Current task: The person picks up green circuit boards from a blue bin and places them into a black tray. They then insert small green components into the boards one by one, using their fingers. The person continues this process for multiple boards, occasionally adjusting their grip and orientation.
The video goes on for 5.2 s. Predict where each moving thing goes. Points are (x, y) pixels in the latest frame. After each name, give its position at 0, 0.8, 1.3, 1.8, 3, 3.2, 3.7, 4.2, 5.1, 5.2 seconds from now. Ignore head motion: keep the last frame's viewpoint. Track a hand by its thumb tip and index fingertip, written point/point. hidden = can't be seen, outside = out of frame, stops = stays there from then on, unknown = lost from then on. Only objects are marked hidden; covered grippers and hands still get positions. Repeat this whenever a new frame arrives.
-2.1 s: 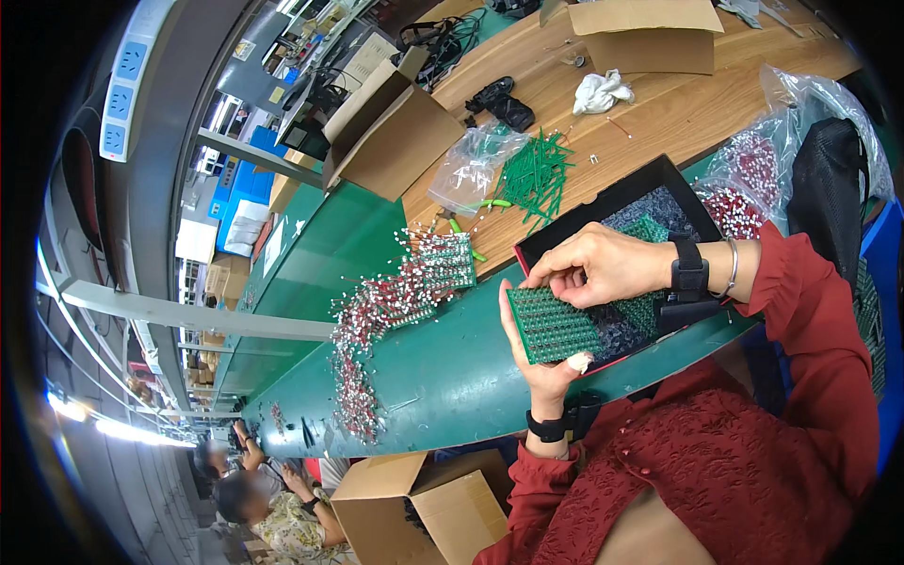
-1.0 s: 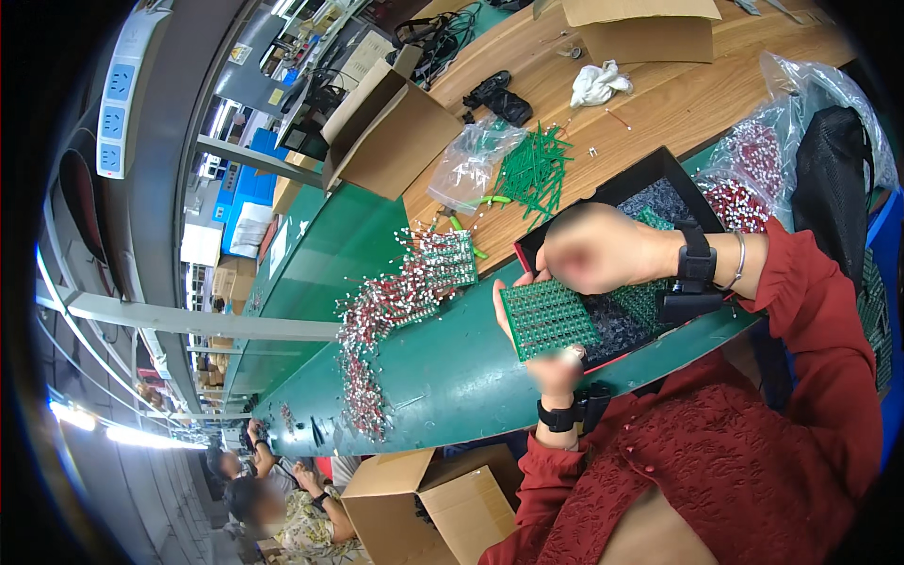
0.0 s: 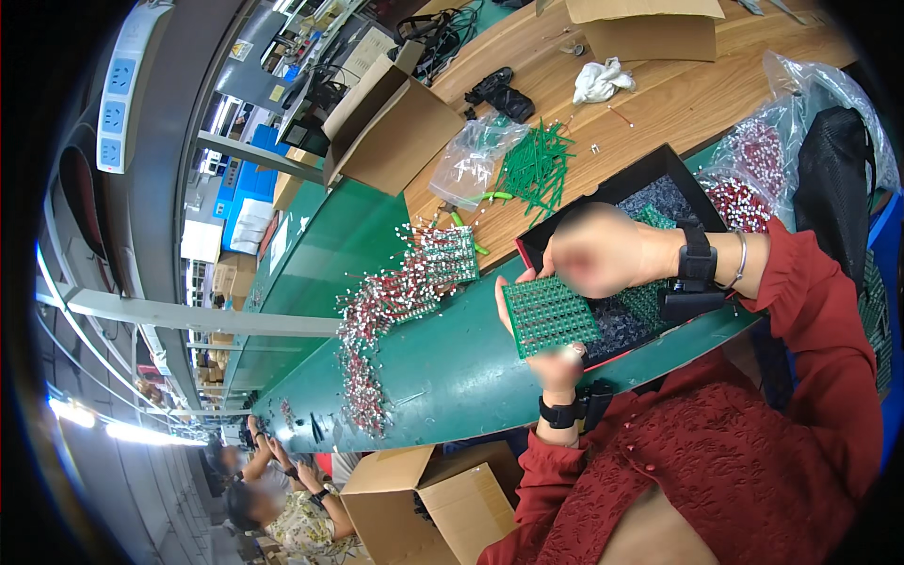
green circuit board: (551, 315) (555, 311) (559, 311) (561, 310) (572, 312) (570, 312) (572, 309) (570, 312) (559, 316) (557, 315)
left hand: (583, 343)/(496, 281) (598, 338)/(501, 278) (601, 339)/(505, 274) (602, 337)/(508, 274) (612, 334)/(511, 268) (611, 333)/(513, 268) (611, 333)/(512, 270) (608, 334)/(514, 271) (604, 341)/(505, 275) (599, 341)/(500, 277)
right hand: (579, 282)/(549, 272) (574, 278)/(552, 268) (567, 287)/(552, 279) (565, 285)/(543, 276) (557, 287)/(543, 280) (555, 287)/(541, 281) (551, 288)/(532, 279) (555, 298)/(529, 288) (560, 298)/(537, 290) (565, 290)/(541, 280)

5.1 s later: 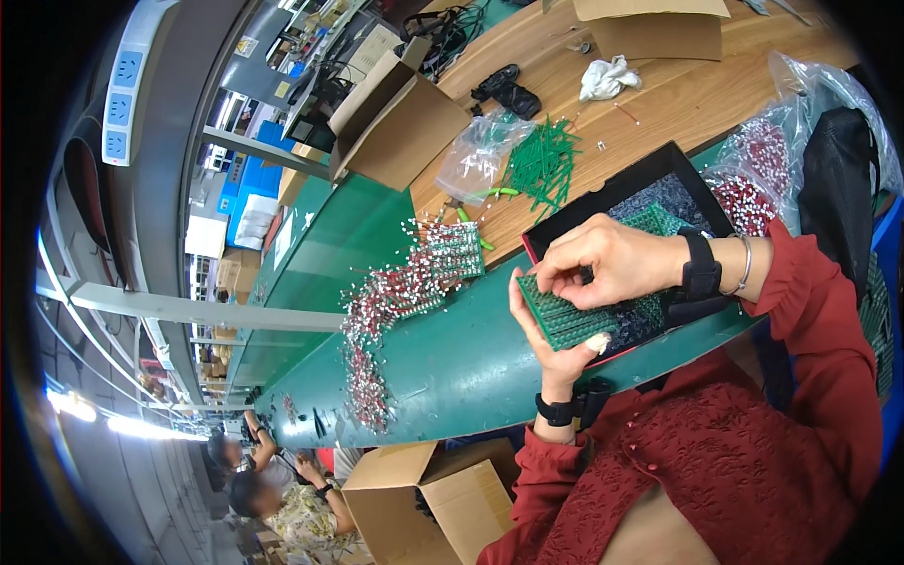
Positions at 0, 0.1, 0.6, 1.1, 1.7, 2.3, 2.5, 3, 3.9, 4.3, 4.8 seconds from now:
green circuit board: (565, 312) (562, 311) (561, 313) (555, 303) (543, 302) (544, 299) (546, 299) (550, 298) (555, 297) stops
left hand: (609, 338)/(511, 270) (604, 337)/(506, 272) (601, 343)/(505, 275) (597, 338)/(498, 264) (581, 338)/(493, 263) (584, 331)/(494, 262) (587, 332)/(497, 261) unknown
right hand: (566, 294)/(543, 286) (571, 286)/(547, 275) (571, 293)/(552, 285) (571, 284)/(547, 274) (576, 284)/(552, 273) (575, 284)/(555, 275) (577, 283)/(559, 275) (581, 279)/(564, 271) (567, 290)/(549, 278) (568, 280)/(551, 269) (561, 279)/(550, 271)

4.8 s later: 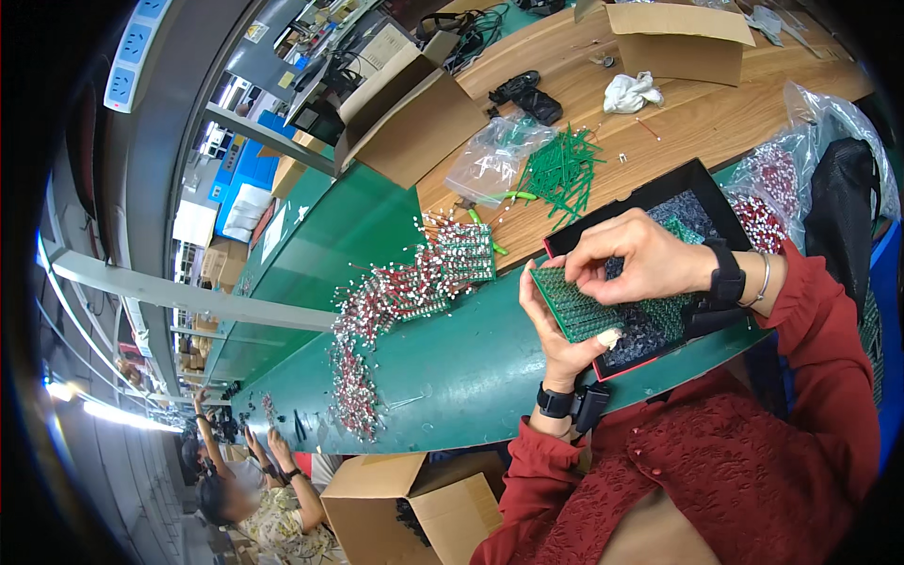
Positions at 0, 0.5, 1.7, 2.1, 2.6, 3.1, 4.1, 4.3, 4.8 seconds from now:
left hand: (619, 336)/(523, 263) (618, 337)/(524, 264) (620, 333)/(529, 264) (619, 334)/(527, 264) (620, 332)/(521, 265) (621, 333)/(521, 265) (612, 340)/(504, 267) stops
right hand: (587, 286)/(576, 276) (591, 290)/(577, 283) (583, 292)/(565, 283) (583, 293)/(551, 281) (584, 303)/(560, 292) (586, 308)/(570, 298) (590, 302)/(567, 293) (590, 304)/(571, 295) (595, 295)/(576, 288)

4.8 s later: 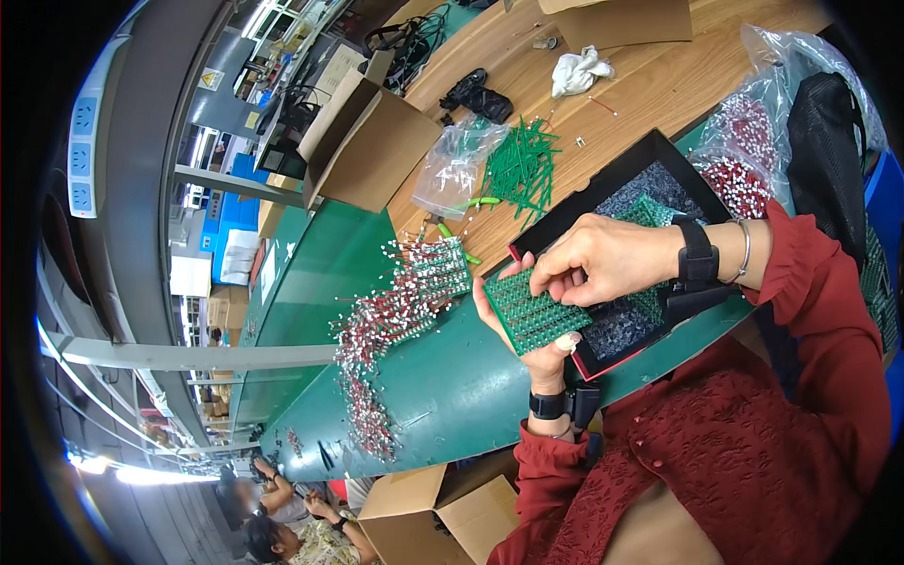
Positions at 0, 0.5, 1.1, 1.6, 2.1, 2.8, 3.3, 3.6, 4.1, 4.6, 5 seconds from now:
left hand: (585, 340)/(472, 279) (577, 341)/(470, 280) (581, 337)/(470, 278) (588, 332)/(472, 278) (594, 331)/(475, 277) (593, 328)/(480, 275) (596, 328)/(480, 273) (598, 323)/(485, 270) (595, 324)/(491, 267) stops
right hand: (567, 295)/(546, 292) (574, 291)/(550, 287) (572, 301)/(552, 296) (570, 299)/(548, 293) (566, 298)/(548, 289) (558, 312)/(539, 303) (555, 301)/(534, 290) (553, 314)/(528, 306) (555, 309)/(541, 302) (561, 321)/(527, 314) (562, 332)/(537, 326)

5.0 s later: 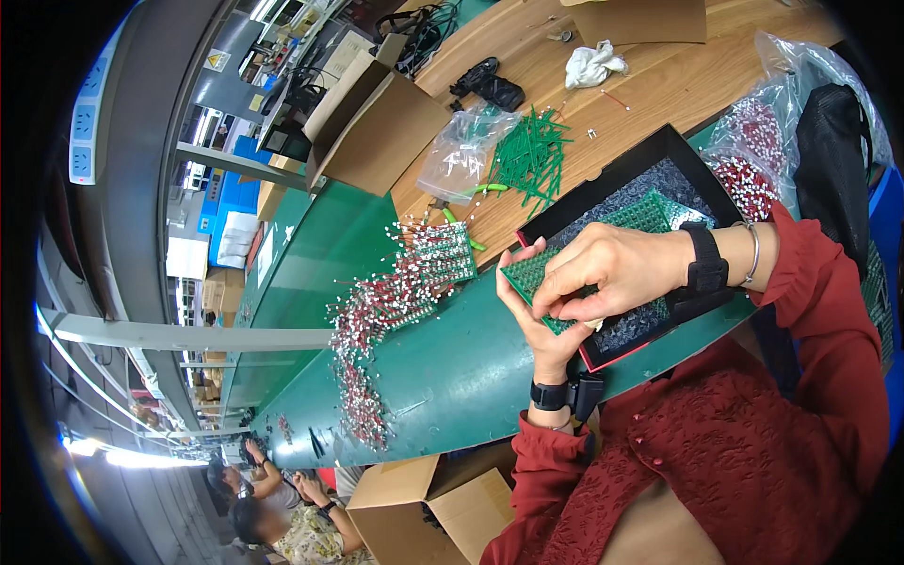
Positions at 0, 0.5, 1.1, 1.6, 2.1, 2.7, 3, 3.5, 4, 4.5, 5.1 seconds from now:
green circuit board: (551, 291) (547, 292) (547, 290) (541, 292) (544, 291) (539, 293) stops
left hand: (605, 312)/(501, 253) (601, 315)/(497, 254) (596, 318)/(496, 253) (581, 322)/(494, 256) (586, 322)/(495, 254) (579, 323)/(491, 255) (581, 322)/(489, 256) (570, 319)/(483, 257) (576, 319)/(482, 257) stops
right hand: (570, 320)/(545, 313) (574, 307)/(554, 302) (572, 311)/(562, 304) (573, 292)/(544, 283) (577, 306)/(561, 302) (582, 299)/(566, 297) (580, 302)/(564, 297) (584, 292)/(563, 289) (585, 292)/(568, 286) (582, 294)/(560, 285) (590, 299)/(572, 289)

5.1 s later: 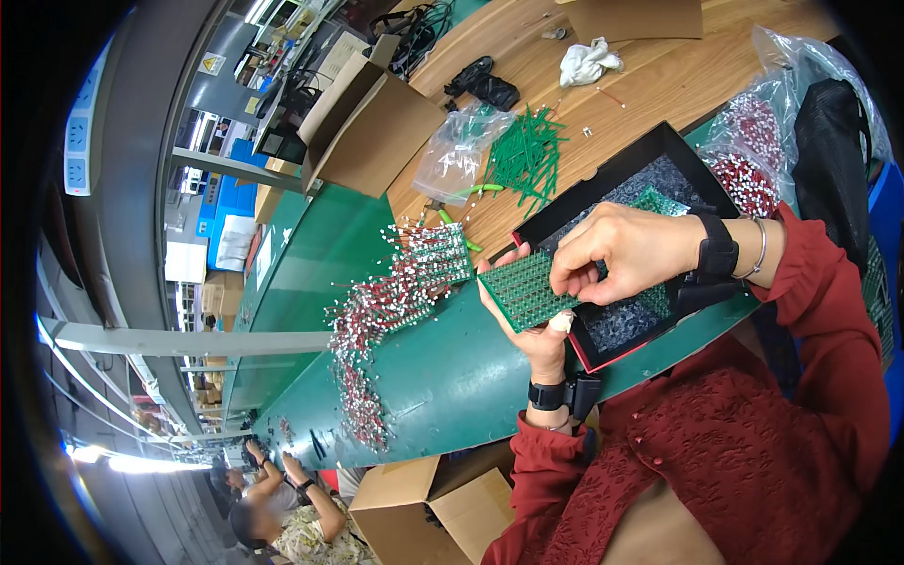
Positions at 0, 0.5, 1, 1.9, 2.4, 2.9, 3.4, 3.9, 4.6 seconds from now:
green circuit board: (530, 291) (533, 290) (537, 289) (541, 284) (542, 283) (543, 285) (543, 282) (537, 278) (177, 226)
left hand: (572, 313)/(480, 260) (576, 315)/(481, 260) (585, 312)/(485, 257) (589, 307)/(490, 257) (593, 305)/(493, 255) (593, 303)/(493, 254) (595, 303)/(493, 254) (586, 299)/(490, 253) (251, 247)/(173, 157)
right hand: (587, 300)/(569, 291) (592, 280)/(576, 276) (588, 294)/(567, 288) (580, 288)/(559, 279) (581, 300)/(563, 293) (575, 297)/(556, 289) (572, 312)/(555, 306) (567, 304)/(545, 300) (572, 348)/(569, 335)

